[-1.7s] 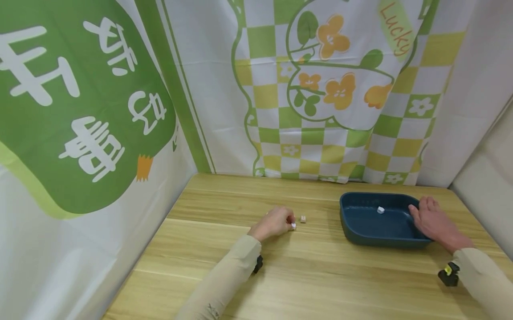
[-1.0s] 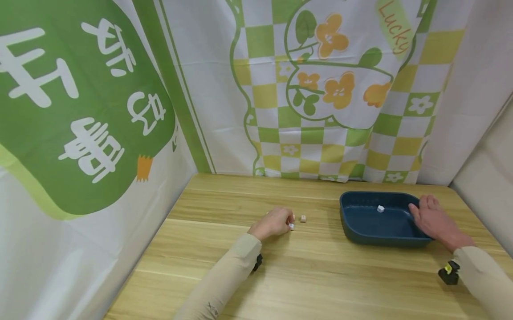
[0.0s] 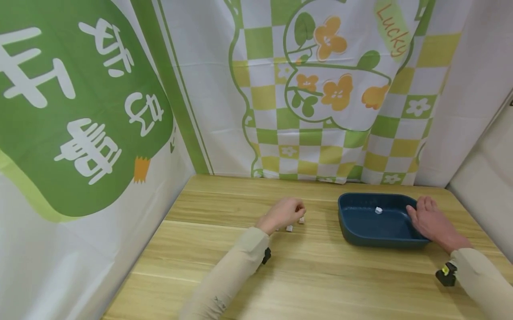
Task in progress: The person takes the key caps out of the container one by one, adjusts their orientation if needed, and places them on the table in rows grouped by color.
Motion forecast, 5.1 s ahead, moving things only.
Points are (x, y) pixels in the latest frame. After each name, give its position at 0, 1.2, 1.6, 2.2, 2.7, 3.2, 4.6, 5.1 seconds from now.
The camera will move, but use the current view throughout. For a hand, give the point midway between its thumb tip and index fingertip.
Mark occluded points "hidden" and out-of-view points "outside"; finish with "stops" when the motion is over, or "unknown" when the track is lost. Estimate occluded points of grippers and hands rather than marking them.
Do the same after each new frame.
left hand: (297, 210) (341, 205) (354, 208) (366, 208) (370, 209) (369, 209) (368, 211) (368, 213)

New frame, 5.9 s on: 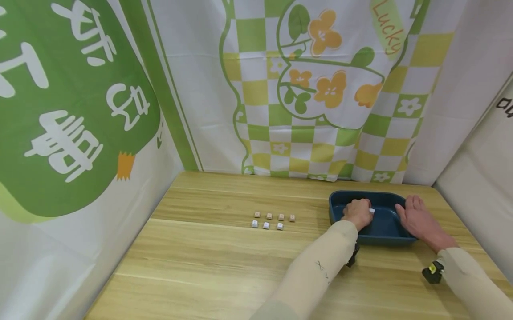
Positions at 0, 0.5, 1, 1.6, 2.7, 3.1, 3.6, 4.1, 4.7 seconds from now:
white key cap: (372, 211) (373, 212) (374, 215) (375, 212) (370, 203) (367, 200) (363, 200) (348, 194) (328, 196)
left hand: (362, 210) (366, 210) (364, 214) (364, 212) (361, 203) (358, 200) (355, 199) (340, 195) (321, 196)

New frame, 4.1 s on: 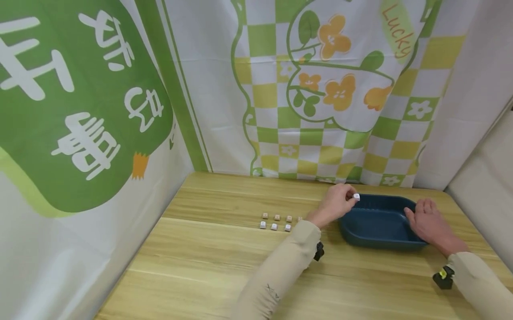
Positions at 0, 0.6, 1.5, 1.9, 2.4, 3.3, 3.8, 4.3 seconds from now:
white key cap: (357, 196) (337, 198) (318, 207) (313, 214) (307, 220) (303, 226) (301, 228) hidden
left hand: (348, 197) (329, 197) (311, 208) (305, 214) (298, 219) (294, 225) (293, 227) unknown

